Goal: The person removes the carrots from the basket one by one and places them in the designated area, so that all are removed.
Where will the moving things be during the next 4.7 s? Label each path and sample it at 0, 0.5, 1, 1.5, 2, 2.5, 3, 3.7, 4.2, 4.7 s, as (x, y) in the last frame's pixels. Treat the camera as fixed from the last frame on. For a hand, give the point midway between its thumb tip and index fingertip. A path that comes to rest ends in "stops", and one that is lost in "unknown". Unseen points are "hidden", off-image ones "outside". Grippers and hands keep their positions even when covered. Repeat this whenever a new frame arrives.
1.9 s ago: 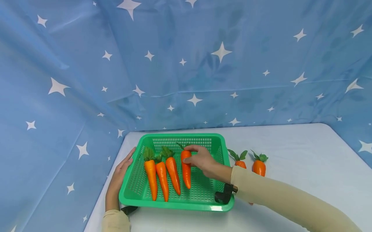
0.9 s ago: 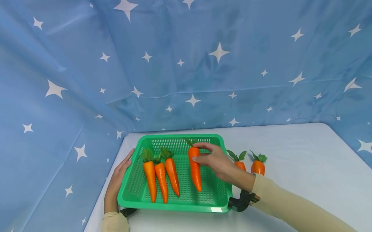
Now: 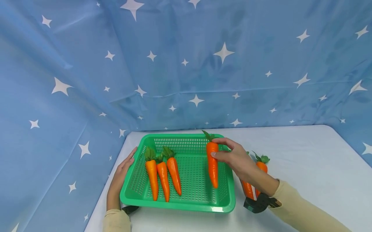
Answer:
orange toy carrot: (213, 163) (227, 162) (239, 166) (261, 167) (270, 174) (272, 177) (269, 178) stops
right hand: (215, 148) (228, 147) (241, 149) (261, 152) (270, 159) (275, 162) (272, 165) (272, 164) (278, 157) (275, 143)

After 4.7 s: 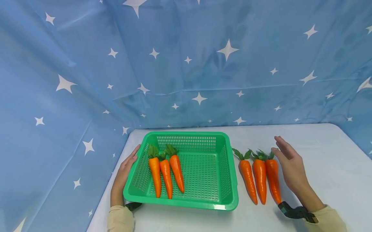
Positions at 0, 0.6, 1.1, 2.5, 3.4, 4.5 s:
right hand: (279, 142) (263, 132) (250, 126) (208, 122) (181, 133) (174, 154)

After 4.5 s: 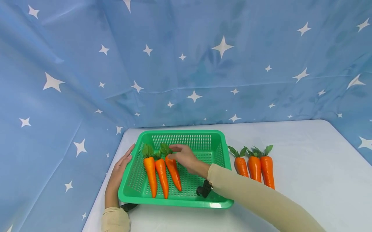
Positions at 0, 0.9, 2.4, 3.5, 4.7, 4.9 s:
orange toy carrot: (173, 171) (173, 172) (171, 170) (167, 164) (180, 152) (183, 151)
right hand: (170, 153) (168, 159) (169, 159) (165, 151) (178, 138) (183, 136)

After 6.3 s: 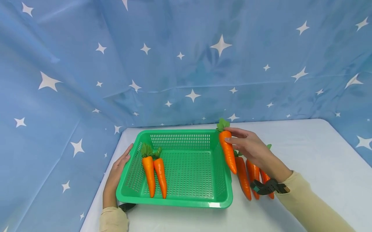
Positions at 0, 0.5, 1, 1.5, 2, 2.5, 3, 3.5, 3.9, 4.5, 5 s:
orange toy carrot: (228, 150) (240, 154) (254, 160) (270, 161) (281, 168) (279, 172) (277, 173) stops
right hand: (228, 134) (241, 138) (255, 143) (273, 146) (284, 151) (284, 156) (281, 157) (280, 158) (280, 157) (290, 148) (290, 141)

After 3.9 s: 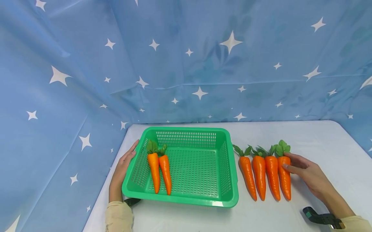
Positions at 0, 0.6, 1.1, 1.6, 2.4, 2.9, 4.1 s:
right hand: (288, 159) (298, 150) (299, 143) (282, 135) (244, 124) (224, 122) (193, 126)

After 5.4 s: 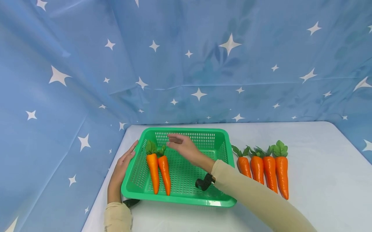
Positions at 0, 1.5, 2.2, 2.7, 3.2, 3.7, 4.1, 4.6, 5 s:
orange toy carrot: (164, 174) (166, 174) (164, 174) (164, 174) (164, 174) (164, 169) (163, 166) (165, 161) (168, 160)
right hand: (169, 140) (162, 159) (160, 162) (161, 162) (162, 162) (163, 156) (162, 153) (165, 147) (167, 144)

